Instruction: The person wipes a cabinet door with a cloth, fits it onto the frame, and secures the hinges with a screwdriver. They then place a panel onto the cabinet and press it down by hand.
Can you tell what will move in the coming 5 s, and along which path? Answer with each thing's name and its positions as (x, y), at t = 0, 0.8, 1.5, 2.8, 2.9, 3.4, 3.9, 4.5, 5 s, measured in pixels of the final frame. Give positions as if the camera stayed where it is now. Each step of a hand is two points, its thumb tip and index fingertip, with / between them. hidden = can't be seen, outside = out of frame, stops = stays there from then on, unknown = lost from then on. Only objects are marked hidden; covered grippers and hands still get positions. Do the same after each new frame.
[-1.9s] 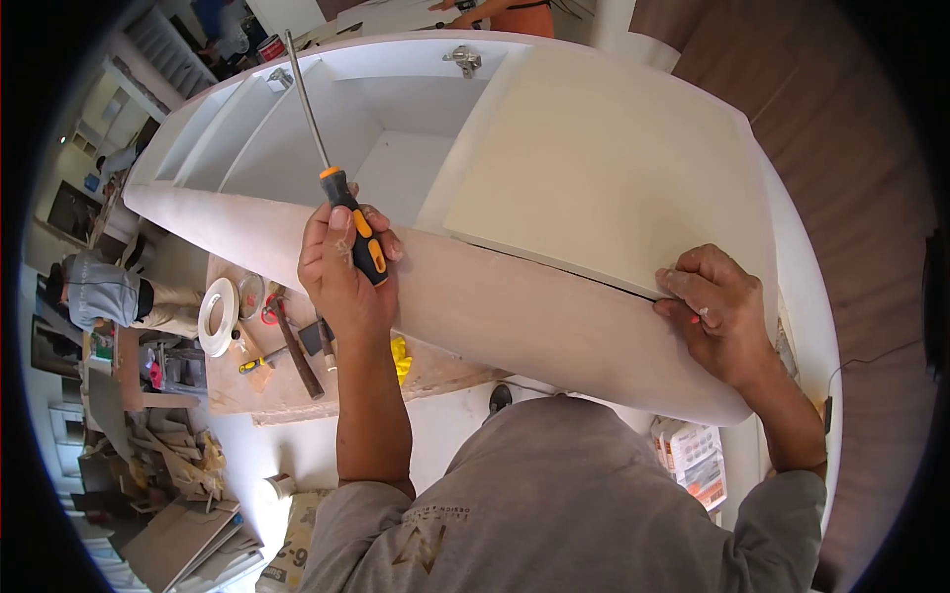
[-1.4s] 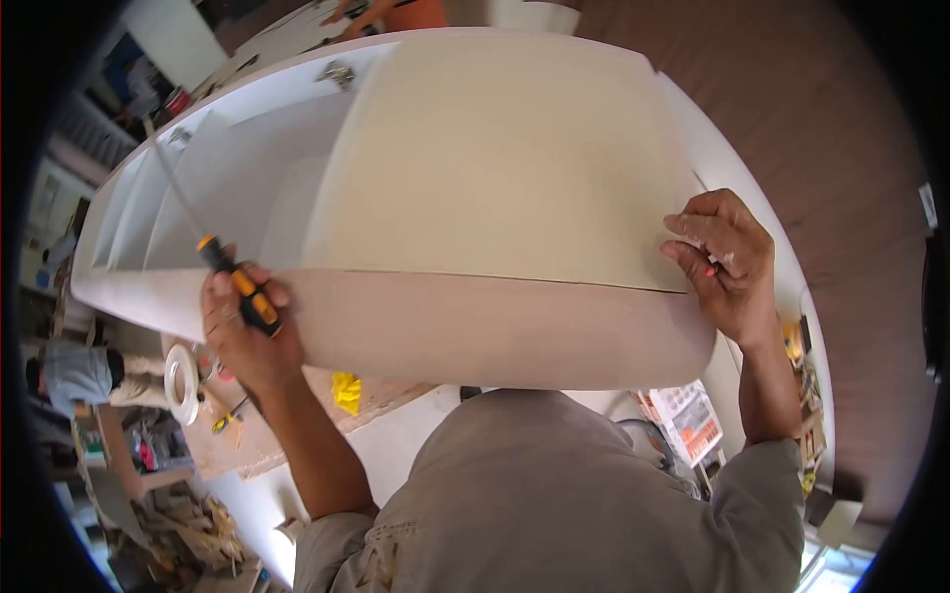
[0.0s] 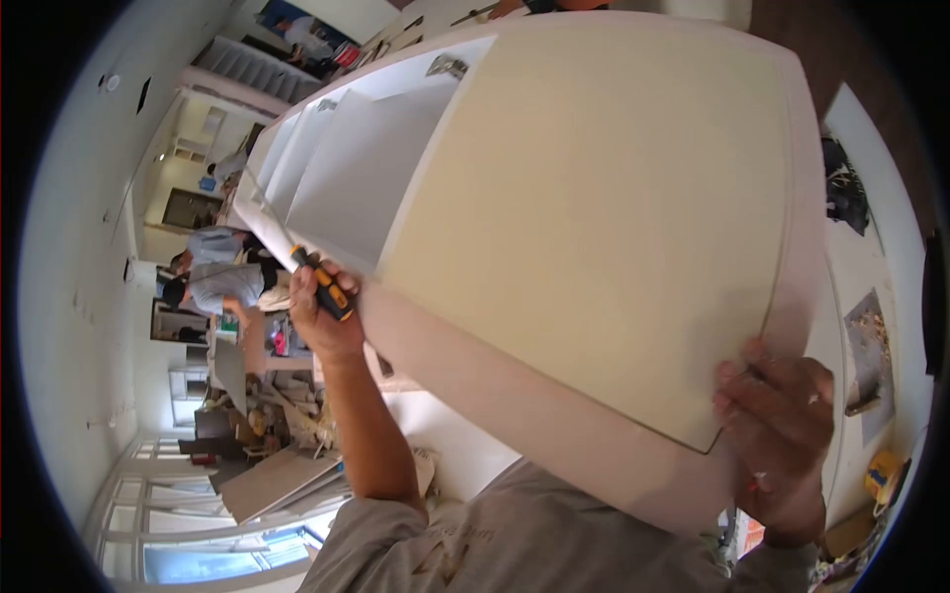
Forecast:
black and orange screwdriver: (300, 255) (307, 251) (305, 254) (314, 325) (316, 322) (311, 315) (308, 272) (384, 225) (395, 206)
left hand: (302, 276)/(310, 258) (312, 262)/(319, 256) (312, 260)/(322, 259) (302, 318)/(313, 317) (303, 314)/(314, 316) (311, 313)/(316, 306) (332, 283)/(334, 274) (386, 251)/(378, 241) (399, 231)/(399, 222)
right hand: (734, 454)/(731, 404) (776, 329)/(767, 269) (771, 94)/(762, 82) (801, 140)/(763, 104) (800, 148)/(761, 103) (800, 241)/(768, 204) (662, 443)/(617, 415) (625, 513)/(629, 519) (601, 534)/(622, 534)

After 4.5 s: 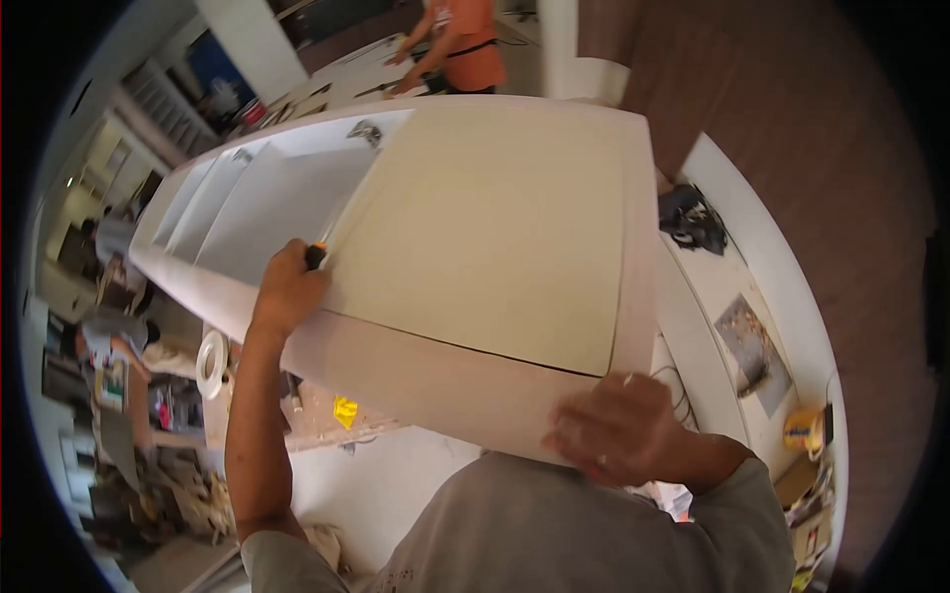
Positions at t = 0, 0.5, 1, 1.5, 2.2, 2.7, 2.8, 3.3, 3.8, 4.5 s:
black and orange screwdriver: (318, 249) (328, 234) (233, 174) (418, 200) (421, 187) (427, 187) stops
cream cabinet door: (490, 230) (490, 230) (484, 78) (525, 75) (524, 92) (522, 95) (523, 96) (524, 97) (536, 93) (510, 104)
left hand: (318, 271)/(309, 265) (330, 256)/(328, 250) (232, 152)/(247, 156) (427, 209)/(423, 217) (428, 198)/(424, 213) (436, 197)/(432, 206) (436, 197)/(431, 207) (434, 200)/(431, 207) (435, 204)/(437, 206) (449, 196)/(441, 205)
right hand: (564, 432)/(570, 425) (552, 457)/(570, 435) (624, 76)/(594, 11) outside outside outside outside outside outside outside

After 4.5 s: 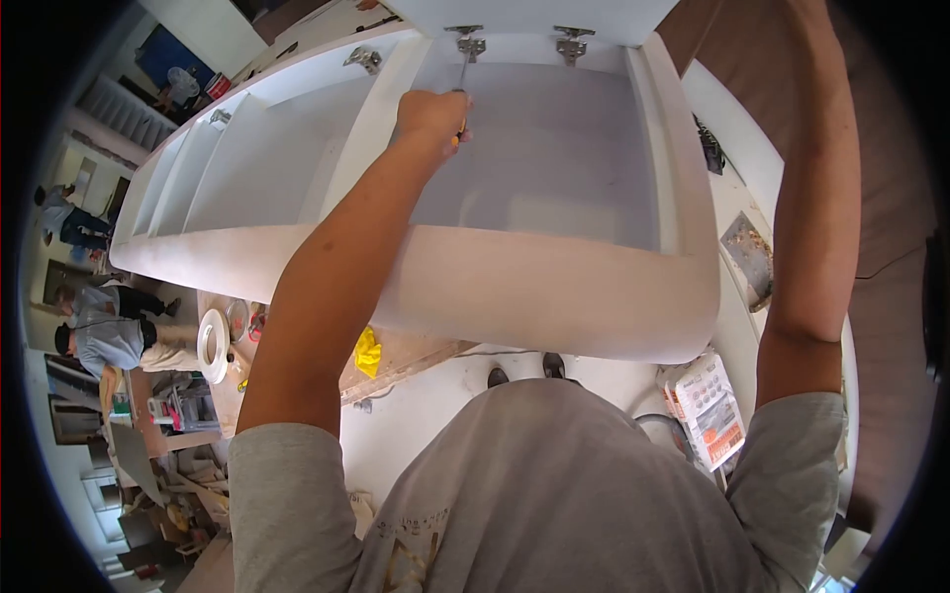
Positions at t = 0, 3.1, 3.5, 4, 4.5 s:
black and orange screwdriver: (459, 95) (571, 104) (283, 192) (202, 284) (232, 221)
cream cabinet door: (534, 12) (549, 8) (491, 49) (505, 126) (514, 125)
pencil with red end: hidden hidden (748, 144) (729, 234) (689, 180)
left hand: (478, 100)/(470, 109) (567, 92)/(569, 109) (291, 201)/(279, 204) (205, 290)/(208, 294) (263, 223)/(253, 240)

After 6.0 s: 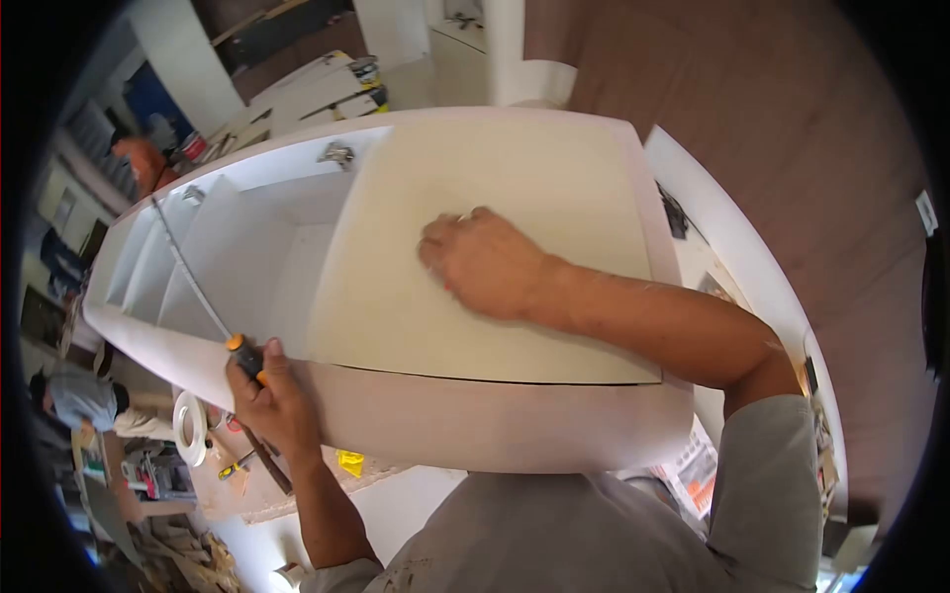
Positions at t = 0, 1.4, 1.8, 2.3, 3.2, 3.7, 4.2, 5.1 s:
black and orange screwdriver: (239, 347) (236, 355) (342, 351) (334, 351) (496, 241) (508, 195) (497, 236) (628, 450)
left hand: (267, 345)/(257, 346) (267, 355)/(256, 360) (384, 346)/(352, 370) (369, 351)/(331, 365) (518, 253)/(498, 246) (527, 212)/(524, 206) (519, 244)/(512, 256) (632, 437)/(632, 441)
right hand: (456, 271)/(447, 254) (559, 135)/(572, 135) (594, 152)/(595, 150) (616, 161)/(614, 156) (647, 181)/(615, 159) (644, 175)/(611, 160) (638, 168)/(618, 168) (527, 201)/(514, 200)

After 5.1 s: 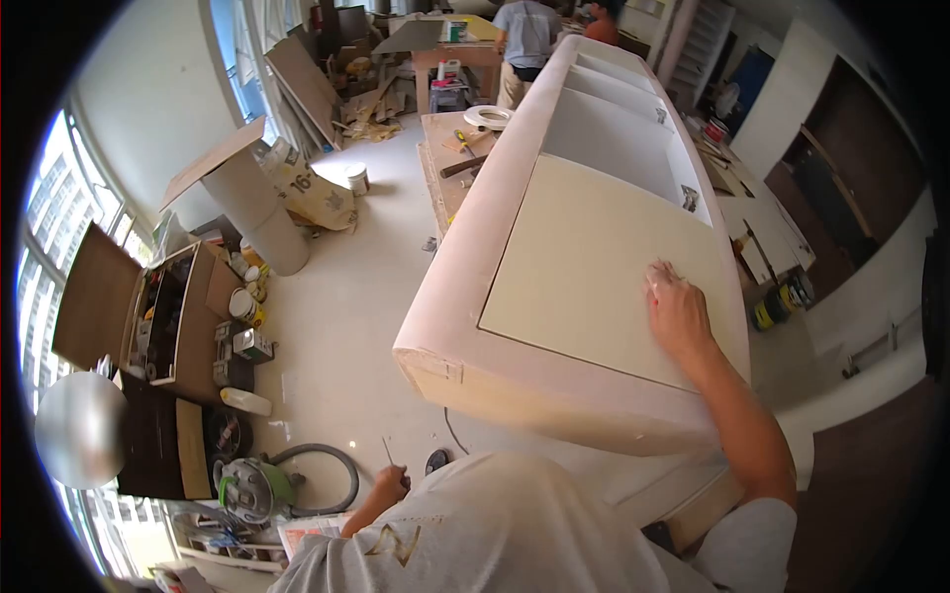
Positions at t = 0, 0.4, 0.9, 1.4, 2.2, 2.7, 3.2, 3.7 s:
black and orange screwdriver: (393, 467) (317, 444) (398, 451) (361, 443) (331, 368) (331, 328) (366, 239) (451, 205)
cream cabinet door: (609, 267) (609, 267) (609, 267) (609, 267) (609, 267) (609, 267) (623, 282) (670, 194)
left hand: (405, 475)/(400, 474) (334, 449)/(334, 450) (402, 471)/(404, 466) (386, 454)/(384, 448) (339, 373)/(334, 374) (336, 332)/(334, 334) (369, 248)/(370, 250) (430, 214)/(449, 200)
right hand: (654, 289)/(655, 280) (633, 267)/(634, 262) (615, 289)/(613, 272) (573, 401)/(588, 352) (517, 258)/(513, 242) (549, 173)/(567, 171) (538, 173)/(572, 152) (602, 166)/(634, 159)

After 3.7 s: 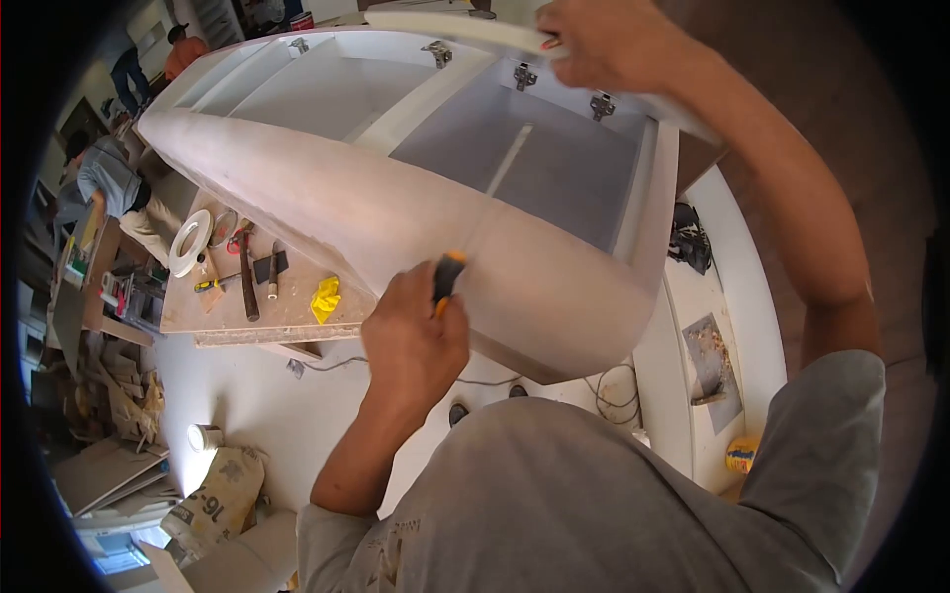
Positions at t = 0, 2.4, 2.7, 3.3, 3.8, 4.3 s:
black and orange screwdriver: (453, 262) hidden hidden (301, 332) (310, 403) (314, 334)
cream cabinet door: (534, 44) hidden hidden (525, 115) (531, 144) (531, 144)
pencil with red end: hidden hidden hidden (601, 201) (694, 161) (666, 298)

